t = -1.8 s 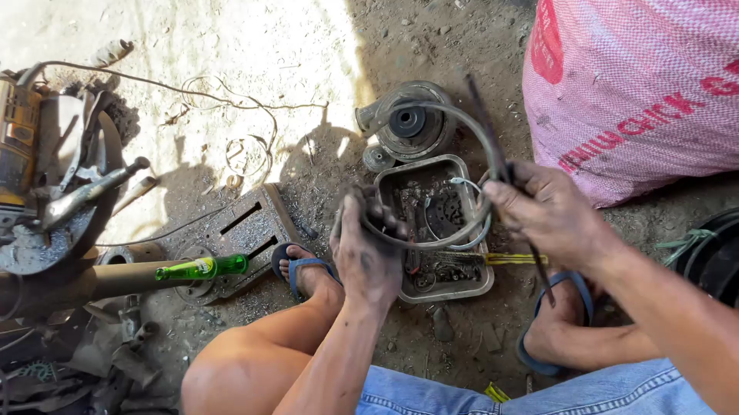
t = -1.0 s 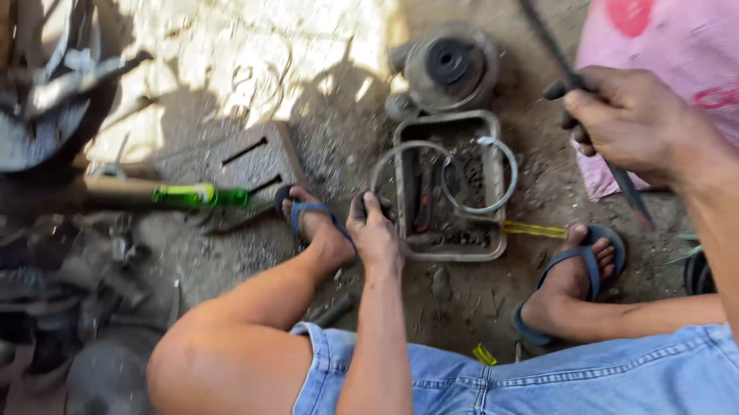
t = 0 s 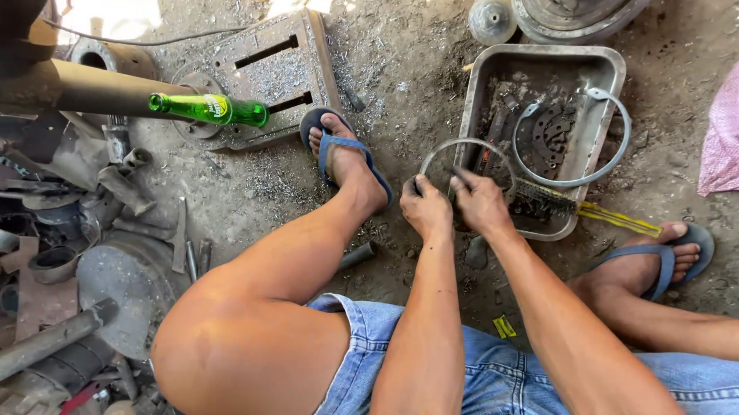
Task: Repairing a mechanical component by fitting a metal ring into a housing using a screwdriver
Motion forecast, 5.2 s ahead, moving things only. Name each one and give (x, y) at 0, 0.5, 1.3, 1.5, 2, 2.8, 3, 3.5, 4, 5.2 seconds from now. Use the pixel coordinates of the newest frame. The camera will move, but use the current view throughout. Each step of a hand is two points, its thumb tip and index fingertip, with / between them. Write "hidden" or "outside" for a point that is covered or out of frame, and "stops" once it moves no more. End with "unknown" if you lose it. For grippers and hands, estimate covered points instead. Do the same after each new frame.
long thin dark metal file: (471, 190) (467, 180) (466, 186) (470, 179) (453, 185) (446, 194) (450, 193) (459, 183) (448, 196) (458, 181)
left hand: (417, 179)/(421, 177) (415, 175)/(418, 173) (421, 175)/(425, 175) (417, 172)/(427, 171) (417, 175)/(413, 169) (414, 173)/(408, 165) (411, 175)/(407, 168) (415, 174)/(408, 181) (407, 175)/(415, 178) (411, 175)/(421, 178)
right hand: (455, 182)/(451, 170) (457, 172)/(452, 162) (450, 189)/(448, 179) (463, 167)/(459, 158) (440, 178)/(435, 171) (433, 195)/(428, 186) (433, 187)/(429, 179) (447, 181)/(443, 170) (436, 186)/(428, 183) (445, 177)/(439, 183)

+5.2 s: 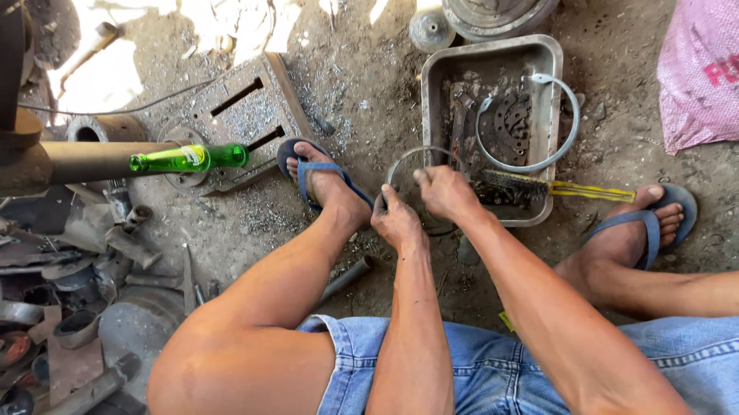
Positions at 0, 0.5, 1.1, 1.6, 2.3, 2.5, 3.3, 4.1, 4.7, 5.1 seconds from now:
long thin dark metal file: (432, 184) (427, 179) (411, 176) (417, 190) (439, 169) (424, 184) (431, 182) (445, 175) (444, 174) (434, 180)
right hand: (418, 182)/(415, 190) (423, 174)/(422, 189) (410, 174)/(413, 186) (409, 186)/(410, 192) (424, 174)/(424, 181) (409, 181)/(409, 192) (421, 184)/(423, 196) (434, 170)/(433, 178) (431, 169)/(432, 177) (418, 178)/(417, 183)

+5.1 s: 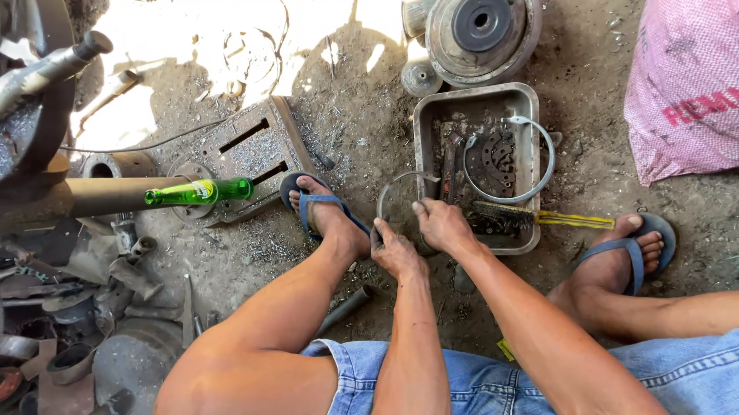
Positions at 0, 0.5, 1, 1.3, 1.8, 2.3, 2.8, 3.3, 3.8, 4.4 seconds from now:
dull gray open metal clamp ring: (418, 213) (420, 215) (418, 201) (425, 181) (445, 187) (426, 159) (501, 154) (537, 185) (506, 165) (502, 173)
long thin dark metal file: (430, 210) (431, 206) (472, 187) (478, 176) (586, 96) (719, 156) (518, 219) (540, 200) (495, 241) (543, 215)
left hand: (384, 213)/(389, 218) (381, 211)/(387, 219) (371, 210)/(388, 219) (380, 198)/(392, 193) (395, 159)/(392, 138) (374, 213)/(414, 208) (435, 214)/(436, 261) (484, 244)/(472, 283) (456, 209)/(458, 253) (456, 189)/(472, 245)
right hand: (415, 208)/(414, 212) (422, 202)/(418, 213) (459, 175)/(461, 187) (460, 167)/(462, 188) (590, 82)/(543, 102) (706, 155)/(672, 166) (496, 222)/(517, 244) (521, 182)/(529, 214) (476, 221)/(475, 257) (509, 204)/(514, 216)

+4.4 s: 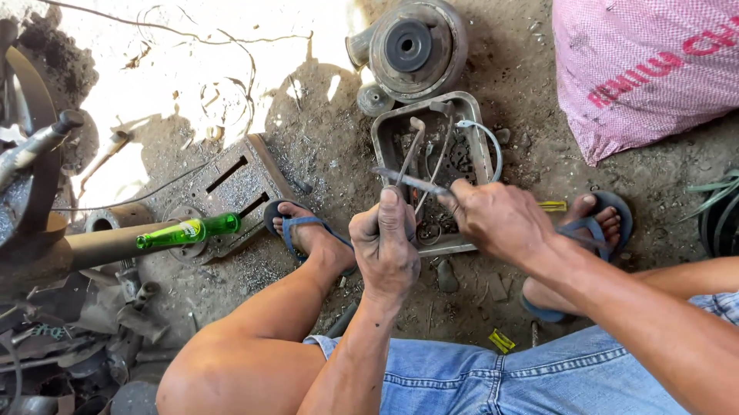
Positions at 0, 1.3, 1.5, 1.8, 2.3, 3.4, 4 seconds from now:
dull gray open metal clamp ring: (423, 173) (426, 175) (436, 182) (454, 183) (435, 178) (420, 201) (412, 200)
long thin dark metal file: (485, 205) (453, 238) (513, 191) (474, 230) (509, 216) (521, 190) (545, 164)
left hand: (385, 193)/(411, 240) (405, 191)/(423, 241) (413, 197)/(425, 247) (436, 199)/(438, 250) (406, 186)/(417, 240) (405, 177)/(412, 237) (391, 179)/(388, 233)
right hand: (452, 200)/(463, 210) (430, 227)/(446, 247) (463, 166)/(484, 194) (438, 237)/(454, 235) (458, 205)/(471, 209) (465, 184)/(483, 192) (495, 147)/(524, 179)

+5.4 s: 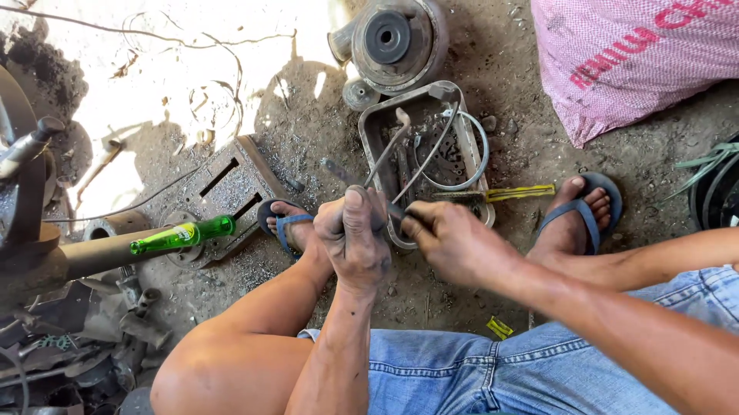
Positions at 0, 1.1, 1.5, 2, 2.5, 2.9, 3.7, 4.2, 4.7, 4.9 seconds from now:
dull gray open metal clamp ring: (409, 159) (320, 163) (392, 157) (374, 182) (385, 166) (420, 168) (418, 179) (405, 175) (407, 185) (422, 186)
long thin dark metal file: (425, 226) (482, 185) (472, 147) (511, 93) (442, 216) (469, 205) (487, 182) (440, 241) (494, 190) (445, 244)
left hand: (353, 192)/(374, 236) (303, 194)/(339, 208) (455, 195)/(440, 199) (324, 199)/(349, 237) (353, 216)/(376, 245) (378, 209)/(393, 242) (382, 185)/(402, 231) (374, 175)/(392, 224) (378, 175)/(402, 225) (391, 183)/(404, 233)
right hand: (406, 221)/(402, 224) (446, 189)/(445, 190) (454, 164)/(462, 178) (491, 114)/(483, 121) (418, 204)/(433, 224) (429, 186)/(452, 209) (454, 183)/(468, 183) (412, 229)/(433, 260) (458, 186)/(470, 196) (416, 233)/(435, 265)

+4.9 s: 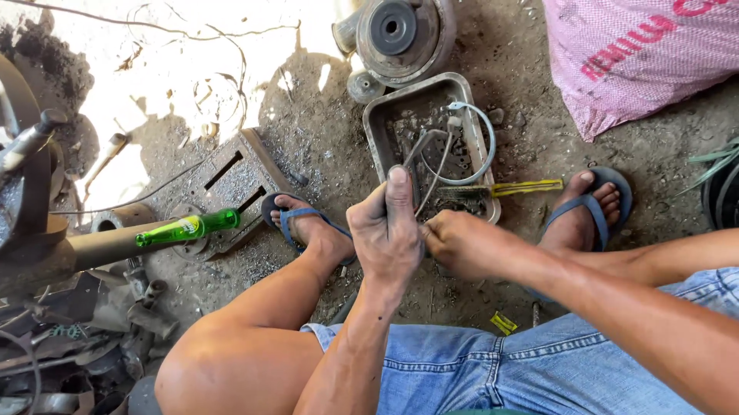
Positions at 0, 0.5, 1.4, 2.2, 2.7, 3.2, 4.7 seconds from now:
dull gray open metal clamp ring: (427, 179) (419, 174) (419, 189) (410, 204) (408, 194) (345, 160) (352, 146)
long thin dark metal file: (450, 239) (453, 229) (511, 196) (492, 169) (513, 181) (495, 164) (453, 175)
left hand: (396, 176)/(409, 226) (380, 181)/(404, 226) (389, 168)/(414, 209) (384, 172)/(407, 210) (377, 165)/(403, 203) (271, 155)/(301, 193) (277, 163)/(311, 203)
right hand: (420, 227)/(440, 260) (429, 216)/(437, 239) (464, 192)/(475, 199) (469, 174)/(471, 180) (464, 178)/(480, 188) (458, 176)/(478, 179) (442, 160)/(457, 192)

